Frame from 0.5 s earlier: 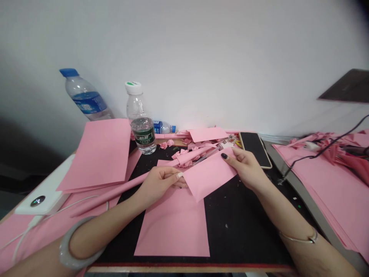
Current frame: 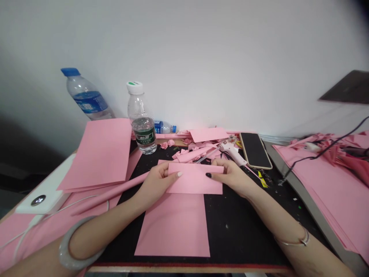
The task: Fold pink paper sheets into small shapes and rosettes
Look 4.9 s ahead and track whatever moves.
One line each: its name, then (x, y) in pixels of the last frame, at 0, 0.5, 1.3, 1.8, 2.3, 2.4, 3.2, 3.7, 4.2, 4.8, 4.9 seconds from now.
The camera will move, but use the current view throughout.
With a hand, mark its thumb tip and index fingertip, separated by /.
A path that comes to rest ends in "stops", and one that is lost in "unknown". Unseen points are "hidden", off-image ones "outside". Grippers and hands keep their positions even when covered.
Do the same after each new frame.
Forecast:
pink paper sheet, creased: (194, 178) (193, 198) (190, 185) (196, 192) (200, 188) (204, 185) (195, 186) (194, 192) (195, 185) (199, 177) (200, 178)
left hand: (183, 173)/(183, 168) (188, 183)/(187, 186) (181, 172)/(181, 177) (185, 181)/(190, 182) (184, 179)/(187, 186) (184, 179)/(187, 185) (186, 178)/(186, 187) (187, 184)/(175, 196) (183, 178)/(169, 188) (184, 170)/(189, 170) (183, 170)/(189, 169)
right hand: (208, 173)/(213, 173) (200, 184)/(195, 187) (214, 164)/(214, 169) (205, 178)/(205, 181) (212, 169)/(210, 172) (214, 166)/(212, 168) (205, 177)/(206, 180) (206, 178)/(197, 179) (215, 168)/(208, 169) (225, 166)/(214, 154) (226, 168)/(212, 155)

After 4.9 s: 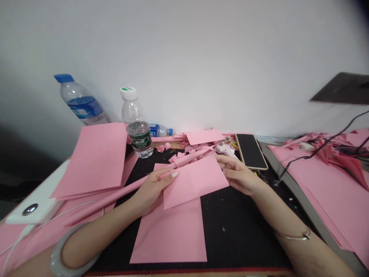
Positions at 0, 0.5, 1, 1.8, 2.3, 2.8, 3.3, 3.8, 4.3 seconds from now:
left hand: (178, 173)/(184, 173) (177, 172)/(180, 166) (177, 172)/(180, 167) (179, 174)/(185, 168) (177, 172)/(181, 166) (177, 172)/(181, 166) (178, 172)/(182, 166) (178, 172)/(182, 167) (180, 175)/(184, 169)
right hand: (220, 171)/(207, 158) (224, 173)/(207, 155) (224, 175)/(207, 154) (214, 180)/(203, 157) (230, 179)/(208, 149) (229, 179)/(207, 150) (231, 179)/(207, 150) (231, 182)/(207, 152) (216, 184)/(203, 156)

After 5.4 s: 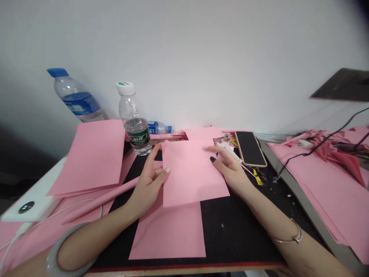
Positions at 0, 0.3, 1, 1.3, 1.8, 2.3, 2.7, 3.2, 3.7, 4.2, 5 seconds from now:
pink paper sheet, creased: (191, 171) (189, 171) (188, 169) (188, 169) (185, 174) (186, 173) (196, 198) (188, 208) (188, 209) (187, 197) (191, 196)
left hand: (169, 168)/(161, 146) (177, 176)/(177, 165) (173, 174)/(173, 166) (173, 175)/(172, 166) (175, 181)/(178, 178) (175, 177)/(180, 175) (181, 181)/(182, 185) (183, 189)/(189, 193) (185, 191)/(191, 198) (179, 182)/(182, 187) (180, 181)/(183, 188)
right hand: (212, 159)/(207, 148) (204, 177)/(200, 158) (204, 172)/(201, 158) (199, 177)/(199, 157) (197, 183)/(193, 174) (207, 178)/(197, 177) (201, 184)/(205, 192) (195, 192)/(198, 201) (195, 190)/(190, 200) (213, 176)/(214, 181) (203, 176)/(204, 184)

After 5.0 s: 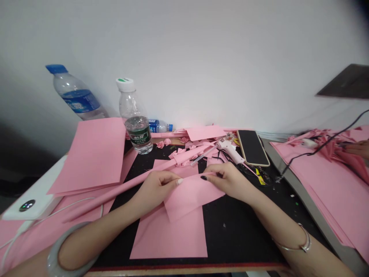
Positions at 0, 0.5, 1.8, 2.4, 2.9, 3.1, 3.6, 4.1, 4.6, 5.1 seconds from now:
pink paper sheet, creased: (193, 195) (210, 181) (186, 207) (188, 196) (187, 198) (186, 199) (204, 170) (206, 170) (201, 178) (193, 183)
left hand: (181, 180)/(185, 187) (181, 177)/(184, 182) (184, 188)/(180, 204) (180, 183)/(172, 197) (182, 182)/(187, 189) (182, 182)/(186, 190) (178, 175)/(182, 183) (180, 175)/(179, 154) (182, 182)/(187, 164) (180, 174)/(179, 175)
right hand: (205, 175)/(206, 183) (222, 163)/(221, 168) (196, 187)/(189, 189) (207, 172)/(201, 174) (198, 180)/(197, 183) (199, 180)/(196, 186) (223, 155)/(220, 157) (214, 158)/(213, 159) (209, 164)/(206, 164) (212, 162)/(204, 166)

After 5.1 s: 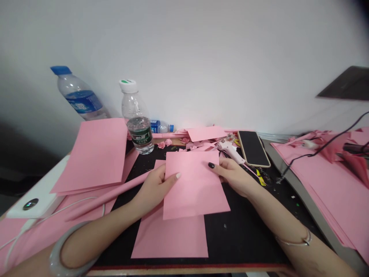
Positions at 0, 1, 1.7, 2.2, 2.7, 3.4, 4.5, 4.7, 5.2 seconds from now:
pink paper sheet, creased: (194, 183) (200, 206) (200, 205) (197, 206) (199, 205) (200, 198) (215, 195) (221, 191) (208, 189)
pink paper half-sheet: hidden hidden hidden hidden hidden hidden (190, 216) (191, 215) (189, 224)
left hand: (181, 174)/(180, 175) (188, 193)/(193, 181) (189, 187)/(191, 173) (189, 186)/(191, 172) (189, 186)/(192, 173) (186, 189)/(191, 174) (189, 189)/(191, 175) (191, 189)/(192, 174) (187, 172)/(192, 168)
right hand: (213, 163)/(205, 167) (209, 169)/(210, 170) (215, 173)/(214, 175) (216, 177)/(215, 178) (213, 174)/(222, 184) (216, 176)/(219, 181) (223, 176)/(224, 179) (225, 170)/(229, 178) (213, 180)/(223, 188)

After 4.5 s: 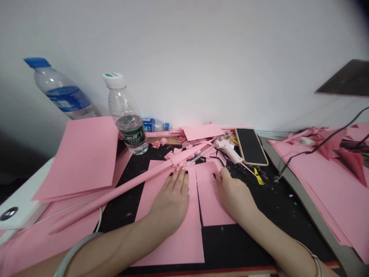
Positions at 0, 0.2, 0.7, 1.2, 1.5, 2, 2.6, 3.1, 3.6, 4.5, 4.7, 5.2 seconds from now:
pink paper sheet, creased: (212, 195) (218, 191) (205, 191) (207, 204) (204, 197) (207, 199) (221, 195) (195, 199) (194, 209) (195, 213) (196, 214) (197, 218)
pink paper half-sheet: (186, 219) (187, 218) (185, 228) (185, 228) (185, 228) (185, 228) (185, 228) (185, 228) (184, 175) (184, 174) (189, 177) (190, 178)
small pink paper square: hidden hidden hidden hidden hidden hidden (193, 202) (175, 199) hidden hidden hidden hidden
left hand: (185, 190)/(187, 175) (187, 191)/(188, 175) (182, 173)/(188, 169) (194, 197)/(199, 193) (191, 195)/(195, 182) (184, 195)/(194, 183) (187, 196)/(195, 183) (179, 174)/(188, 164) (191, 197)/(195, 186) (192, 200)/(196, 194) (193, 201)/(193, 196) (195, 205)/(204, 205)
right hand: (220, 176)/(222, 179) (222, 170)/(227, 178) (209, 181)/(220, 190) (209, 185)/(212, 193) (209, 176)/(215, 184) (214, 181)/(216, 185) (224, 176)/(230, 185) (204, 182)/(203, 188) (197, 177)/(193, 170) (191, 171)/(192, 174) (201, 172)/(206, 174) (199, 171)/(199, 176)

